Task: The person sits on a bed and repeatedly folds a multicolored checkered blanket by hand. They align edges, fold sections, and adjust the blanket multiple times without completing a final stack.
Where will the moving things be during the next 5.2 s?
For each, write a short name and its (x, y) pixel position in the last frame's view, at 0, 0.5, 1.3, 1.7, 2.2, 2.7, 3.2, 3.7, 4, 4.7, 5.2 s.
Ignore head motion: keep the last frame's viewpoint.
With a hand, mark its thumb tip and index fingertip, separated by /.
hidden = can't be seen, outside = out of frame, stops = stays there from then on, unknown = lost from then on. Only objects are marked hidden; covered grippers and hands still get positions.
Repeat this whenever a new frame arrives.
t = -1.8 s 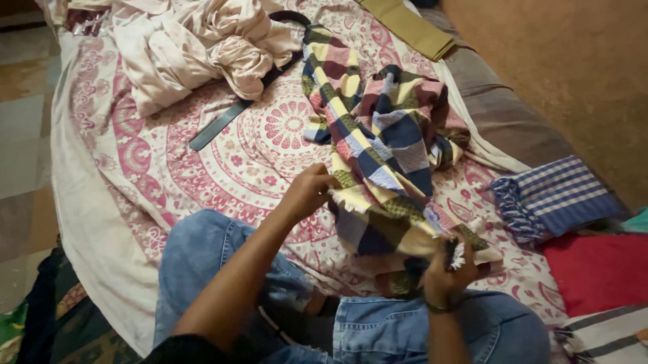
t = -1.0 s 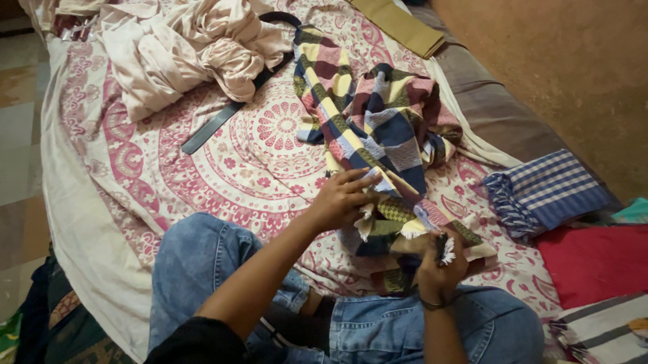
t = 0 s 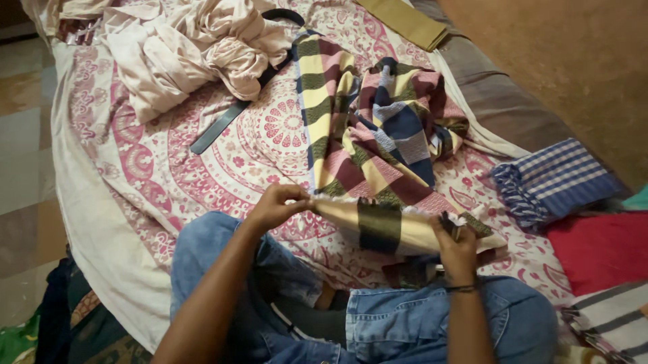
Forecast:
left hand: (309, 206)/(310, 205) (314, 208)/(314, 201) (398, 223)/(390, 213) (402, 227)/(395, 215) (378, 233)/(375, 209) (341, 223)/(339, 217) (340, 228)/(335, 224) (340, 219)/(331, 219) (342, 219)/(335, 213) (354, 220)/(353, 214) (358, 221)/(357, 216)
right hand: (435, 221)/(436, 227) (421, 219)/(423, 231) (412, 222)/(418, 239) (415, 224)/(419, 241) (402, 234)/(406, 237) (405, 239)/(409, 230) (402, 242)/(403, 234) (411, 226)/(413, 231) (409, 226)/(413, 234) (419, 221)/(413, 212) (392, 237)/(397, 216)

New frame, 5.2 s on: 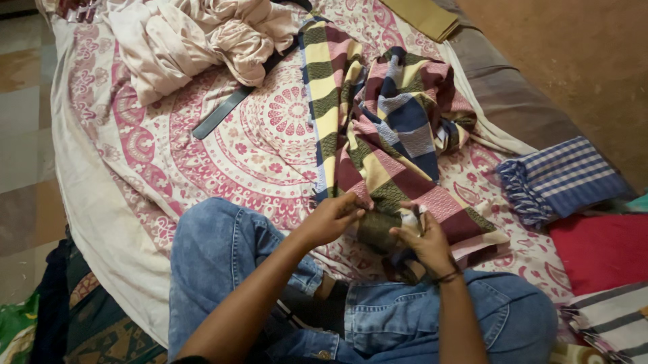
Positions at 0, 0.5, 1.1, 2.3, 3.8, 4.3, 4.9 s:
left hand: (364, 214)/(362, 209) (369, 216)/(367, 211) (377, 221)/(374, 214) (332, 176)/(336, 184) (340, 174)/(338, 162) (366, 158)/(369, 147) (399, 183)/(399, 172)
right hand: (396, 231)/(402, 210) (397, 225)/(400, 225) (393, 219)/(388, 218) (418, 237)/(414, 214) (512, 196)/(516, 209) (512, 197)/(514, 199) (517, 197)/(519, 197)

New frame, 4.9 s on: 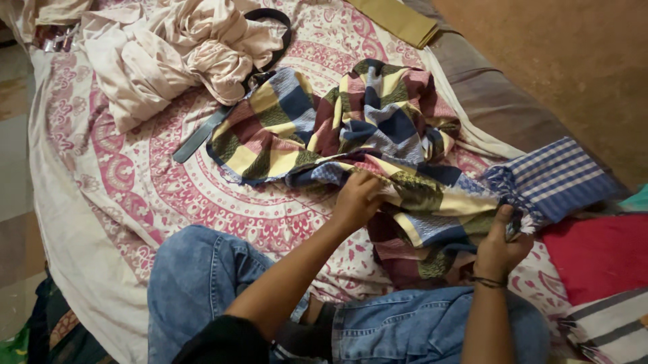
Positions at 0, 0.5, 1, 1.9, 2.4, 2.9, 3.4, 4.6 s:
multicolored checkered blanket: (371, 165) (369, 171) (407, 164) (389, 183) (411, 178) (385, 179) (340, 176) (350, 177)
left hand: (383, 197)/(383, 186) (362, 232)/(360, 215) (324, 146)/(319, 140) (300, 222)/(299, 215) (271, 115)/(265, 101) (234, 103)/(236, 98) (293, 215)/(294, 207) (340, 254)/(352, 237)
right hand: (506, 207)/(508, 206) (504, 211)/(507, 212) (564, 230)/(569, 240) (566, 238)/(603, 257) (579, 252)/(594, 260) (549, 225)/(554, 230) (442, 218)/(455, 209) (371, 258)/(361, 227)

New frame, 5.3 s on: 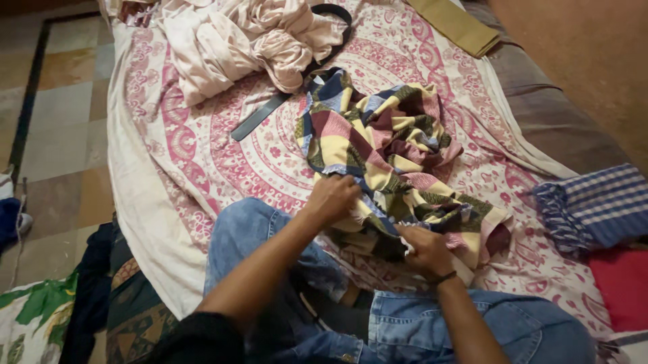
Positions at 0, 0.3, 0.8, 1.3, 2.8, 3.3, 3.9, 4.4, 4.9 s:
multicolored checkered blanket: (390, 170) (389, 170) (386, 170) (398, 157) (381, 174) (385, 180) (381, 183) (383, 182) (377, 180)
left hand: (354, 202)/(355, 193) (336, 168)/(332, 166) (316, 140)/(300, 130) (358, 72)/(365, 53) (364, 229)/(394, 186) (350, 154)/(355, 148) (335, 181)/(343, 174) (359, 179)/(360, 175) (315, 195)/(304, 188)
right hand: (410, 246)/(398, 224) (407, 248)/(401, 224) (420, 245)/(415, 224) (463, 229)/(466, 219) (404, 254)/(397, 226) (464, 242)/(480, 221) (520, 222)/(522, 206) (532, 217)/(520, 213) (523, 213)/(522, 213)

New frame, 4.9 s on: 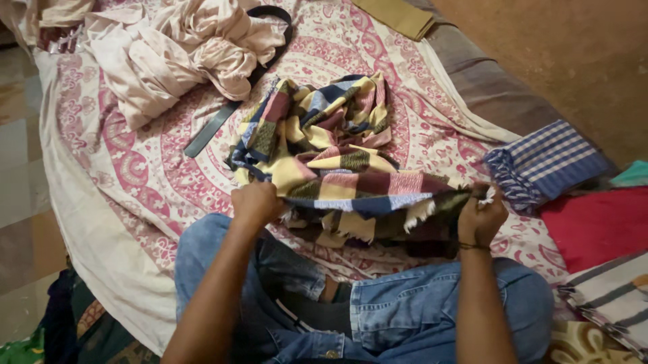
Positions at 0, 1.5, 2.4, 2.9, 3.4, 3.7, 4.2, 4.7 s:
left hand: (285, 196)/(273, 191) (396, 237)/(380, 222) (341, 191)/(338, 190) (335, 186)/(334, 182) (339, 185)/(339, 183) (339, 185)/(340, 186) (357, 203)/(345, 189) (357, 211)/(350, 201)
right hand: (479, 182)/(479, 182) (473, 174)/(468, 181) (440, 194)/(447, 195) (435, 206)/(437, 201) (433, 207)/(445, 209) (432, 209)/(443, 208) (433, 205)/(438, 201) (433, 206)/(441, 203)

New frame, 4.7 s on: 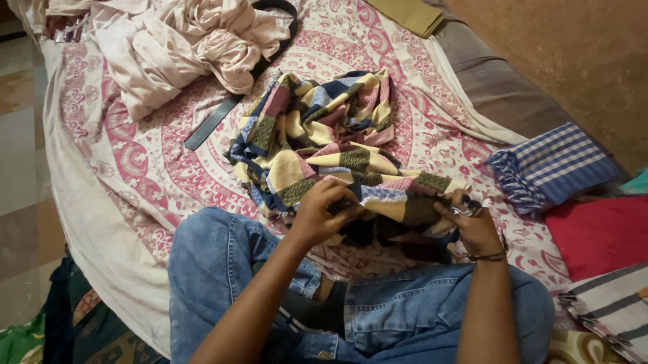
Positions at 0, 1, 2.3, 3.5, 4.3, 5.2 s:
left hand: (360, 211)/(353, 200) (360, 199)/(354, 194) (344, 192)/(340, 186) (351, 188)/(345, 189) (360, 197)/(353, 196) (361, 200)/(353, 199)
right hand: (439, 207)/(447, 204) (440, 204)/(454, 209) (436, 205)/(450, 202) (429, 196)/(427, 189) (414, 203)/(431, 206) (406, 201)/(415, 212)

